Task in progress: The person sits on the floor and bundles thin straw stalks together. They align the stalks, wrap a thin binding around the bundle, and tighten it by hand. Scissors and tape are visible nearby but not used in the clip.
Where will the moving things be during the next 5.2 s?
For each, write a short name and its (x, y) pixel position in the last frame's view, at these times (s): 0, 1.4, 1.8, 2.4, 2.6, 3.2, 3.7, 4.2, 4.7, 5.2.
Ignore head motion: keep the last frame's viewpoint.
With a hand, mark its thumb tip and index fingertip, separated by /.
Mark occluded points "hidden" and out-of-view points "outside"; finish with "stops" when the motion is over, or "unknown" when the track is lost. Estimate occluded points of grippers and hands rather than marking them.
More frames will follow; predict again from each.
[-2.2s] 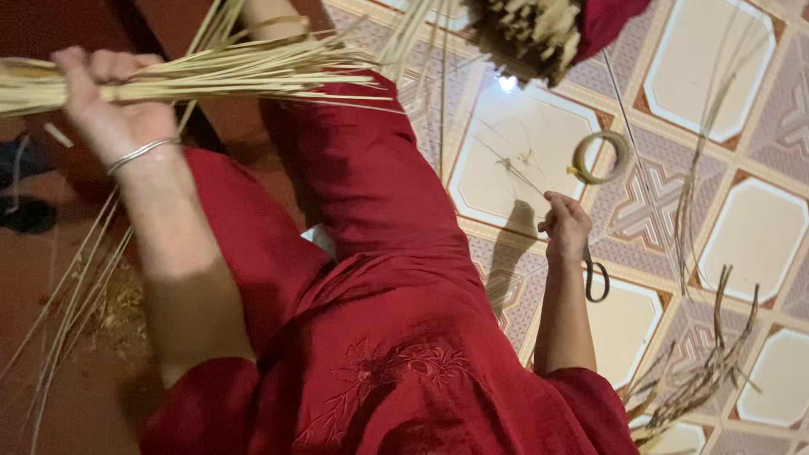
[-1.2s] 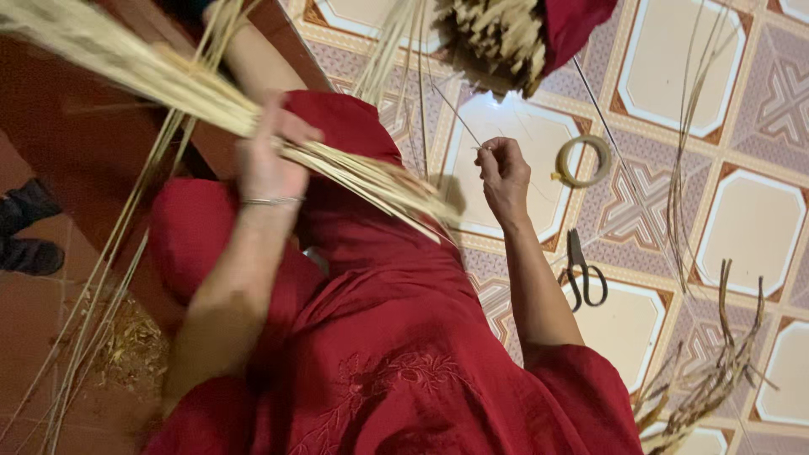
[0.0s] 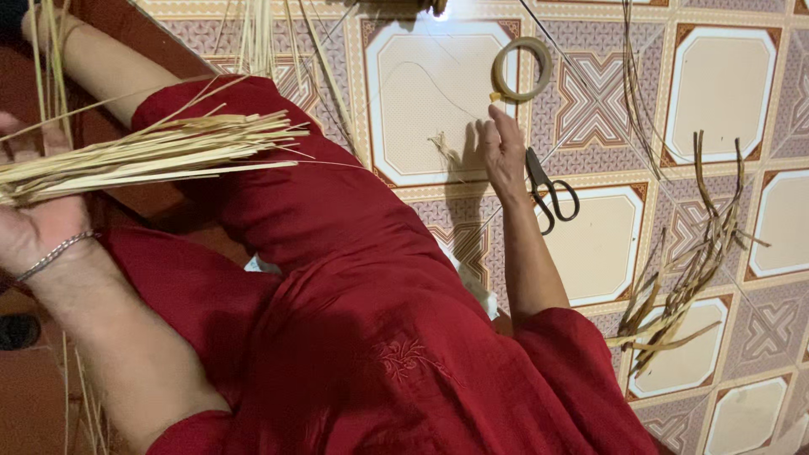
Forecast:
bundle of pale straw stalks: (51, 177) (27, 213) (21, 226) (11, 247) outside outside outside outside (1, 162) (63, 112)
small tuft of straw scraps: (442, 145) (625, 122) (641, 98) (611, 68) (605, 41) hidden hidden hidden hidden hidden
right hand: (482, 123)/(490, 107) (614, 120)/(609, 132) (640, 76)/(639, 94) (608, 58)/(615, 64) (582, 37)/(590, 38) outside outside outside (246, 56)/(246, 54) (190, 112)/(178, 86)

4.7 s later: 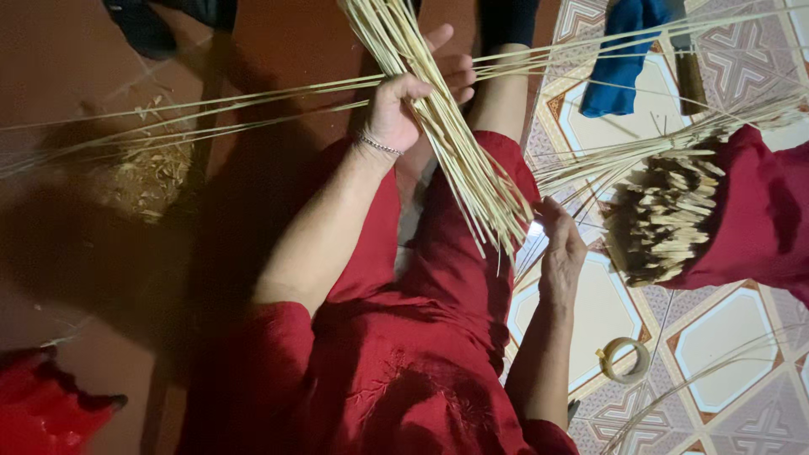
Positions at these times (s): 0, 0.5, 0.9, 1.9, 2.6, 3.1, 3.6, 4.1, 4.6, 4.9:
bundle of pale straw stalks: (423, 88) (488, 127) (495, 138) (494, 143) (496, 137) (499, 138) (492, 153) (489, 149) (487, 150) (477, 141)
thin brown binding strip: hidden hidden hidden (493, 165) (494, 170) (491, 164) (485, 163) (484, 164) (478, 162) (470, 154)
left hand: (422, 92)/(449, 29) (490, 160)/(539, 101) (505, 162)/(544, 116) (511, 145)/(530, 132) (512, 146)/(538, 119) (513, 136)/(533, 127) (508, 144)/(529, 139) (506, 148)/(517, 143) (503, 136)/(512, 134) (496, 130)/(503, 133)
right hand: (563, 214)/(547, 197) (512, 194)/(517, 174) (540, 179)/(529, 182) (546, 175)/(532, 175) (515, 185)/(516, 166) (512, 177)/(498, 176) (517, 191)/(512, 187) (515, 184)/(513, 186) (526, 194)/(522, 183) (582, 209)/(579, 199)

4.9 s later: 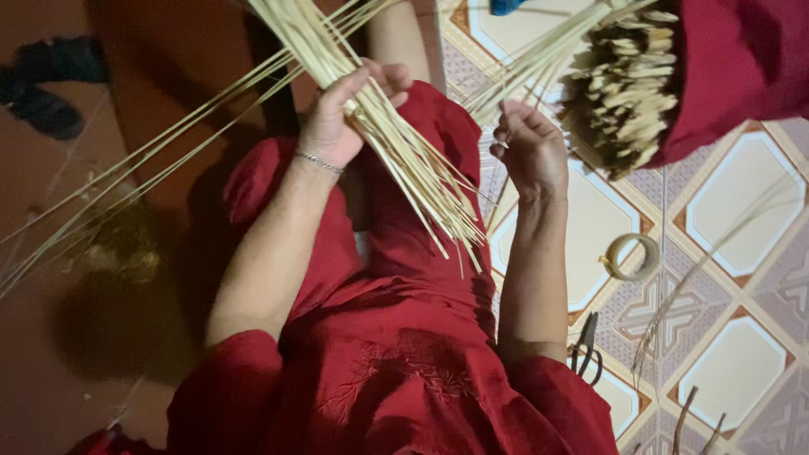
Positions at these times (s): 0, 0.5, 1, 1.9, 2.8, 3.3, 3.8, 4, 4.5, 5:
bundle of pale straw stalks: (351, 91) (353, 97) (344, 91) (316, 90) (355, 97) (374, 106) (393, 135) (374, 140) (360, 61) (392, 69)
thin brown binding strip: (351, 109) (352, 113) (347, 105) hidden (396, 103) (419, 112) (410, 86) (406, 75) (396, 46) (438, 62)
left hand: (364, 70)/(376, 70) (358, 72)/(372, 65) (343, 64)/(356, 65) (309, 65)/(325, 61) (373, 91)/(386, 85) (405, 121)/(414, 103) (410, 166)/(403, 101) (404, 144)/(402, 145) (377, 45)/(365, 76) (416, 54)/(403, 42)
right hand: (509, 117)/(503, 107) (523, 118)/(520, 103) (505, 111)/(503, 103) (402, 169)/(400, 143) (469, 111)/(448, 124) (466, 96)/(446, 108) (474, 110)/(453, 110) (472, 111)/(451, 97) (504, 160)/(536, 143) (448, 90)/(459, 63)

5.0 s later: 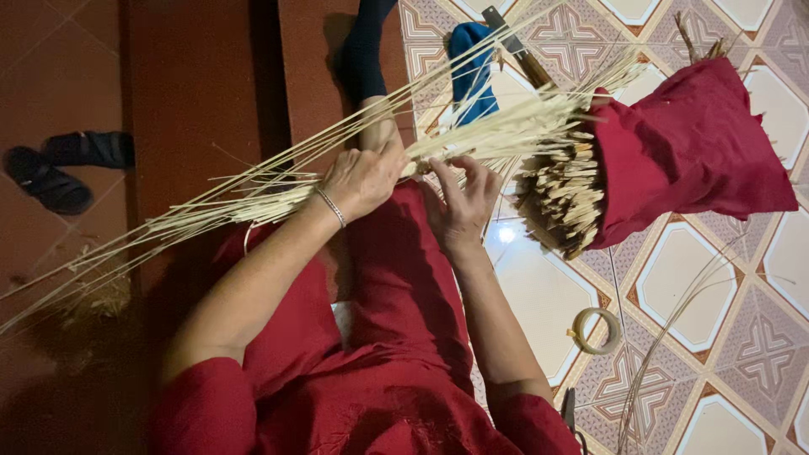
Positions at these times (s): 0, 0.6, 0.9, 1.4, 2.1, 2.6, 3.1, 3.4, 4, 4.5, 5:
bundle of pale straw stalks: (386, 168) (383, 165) (379, 163) (364, 166) (357, 167) (354, 170) (354, 171) (351, 171) (351, 174) (349, 171) (336, 159)
thin brown binding strip: (421, 164) (422, 166) (413, 167) (395, 164) (407, 160) (393, 180) (400, 181) (394, 196) (394, 174) (392, 180) (389, 173)
left hand: (404, 158)/(394, 150) (405, 161)/(394, 148) (397, 158)/(384, 154) (383, 156)/(371, 155) (378, 157)/(365, 162) (367, 157)/(357, 164) (368, 155)/(354, 164) (370, 158)/(358, 159) (373, 162)/(359, 163) (370, 161)/(356, 165) (353, 152)/(342, 156)
right hand: (428, 184)/(436, 165) (436, 175)/(432, 179) (420, 181)/(429, 183) (400, 192)/(401, 194) (431, 167)/(431, 172) (410, 195)/(411, 211) (440, 200)/(423, 230) (434, 194)/(451, 188) (403, 186)/(401, 187) (384, 200)/(392, 187) (419, 204)/(418, 209)

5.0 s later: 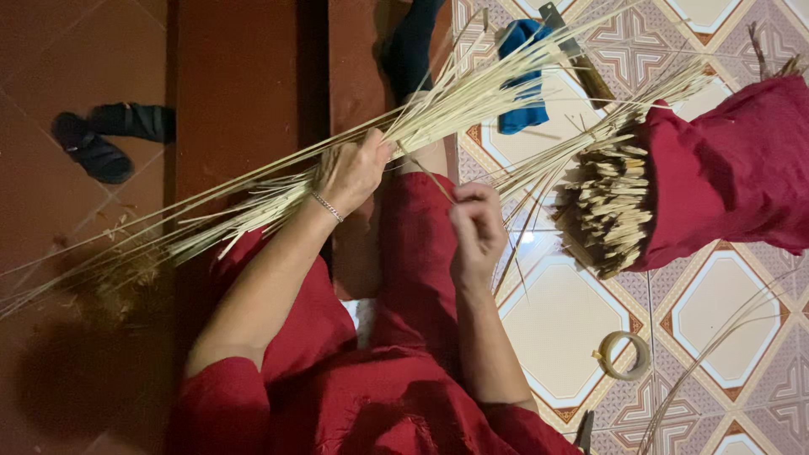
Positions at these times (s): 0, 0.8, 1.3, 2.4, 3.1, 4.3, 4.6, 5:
bundle of pale straw stalks: (370, 152) (365, 162) (327, 252) (333, 262) (332, 262) (339, 276) stops
thin brown binding strip: (427, 174) (455, 251) (540, 282) (489, 330) (486, 323) (486, 223) (517, 252) (522, 265)
left hand: (389, 147)/(377, 149) (389, 150)/(385, 149) (366, 264)/(358, 242) (361, 284)/(369, 233) (362, 280)/(371, 243) (367, 276)/(382, 264) (366, 276)/(383, 258) (367, 271)/(388, 252)
right hand: (455, 211)/(455, 215) (463, 192)/(466, 177) (586, 253)/(565, 241) (516, 277)/(514, 271) (504, 263)/(498, 265) (486, 165)/(478, 171) (525, 182)/(525, 180) (534, 215)/(539, 215)

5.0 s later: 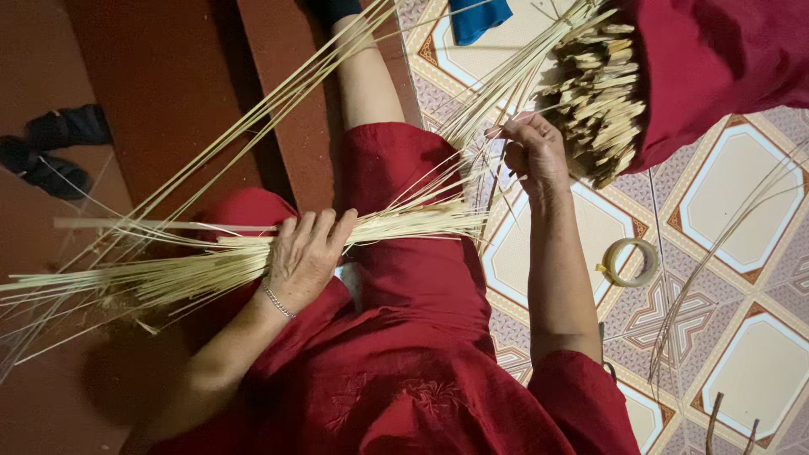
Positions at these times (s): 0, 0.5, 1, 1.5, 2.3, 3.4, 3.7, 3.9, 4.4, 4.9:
bundle of pale straw stalks: (303, 246) (304, 246) (304, 249) (309, 248) (308, 250) (304, 254) (302, 252) (303, 252) (287, 241) (272, 236)
thin brown binding strip: (506, 187) (507, 208) (497, 208) (510, 207) (502, 212) (494, 220) (495, 221) (498, 223) (538, 248) (524, 234)
left hand: (333, 233)/(350, 208) (335, 243)/(359, 206) (357, 251)/(358, 212) (344, 242)/(359, 216) (356, 250)/(361, 207) (340, 249)/(350, 220) (340, 247)/(349, 215) (335, 242)/(348, 217) (326, 231)/(332, 207) (302, 248)/(307, 214)
right hand: (510, 128)/(515, 127) (500, 151)/(500, 157) (497, 156)/(495, 158) (544, 154)/(552, 161) (486, 169)/(487, 166) (504, 160)/(502, 158) (502, 166)/(503, 167) (507, 166)/(508, 160) (544, 217)/(545, 211) (592, 335)/(609, 337)

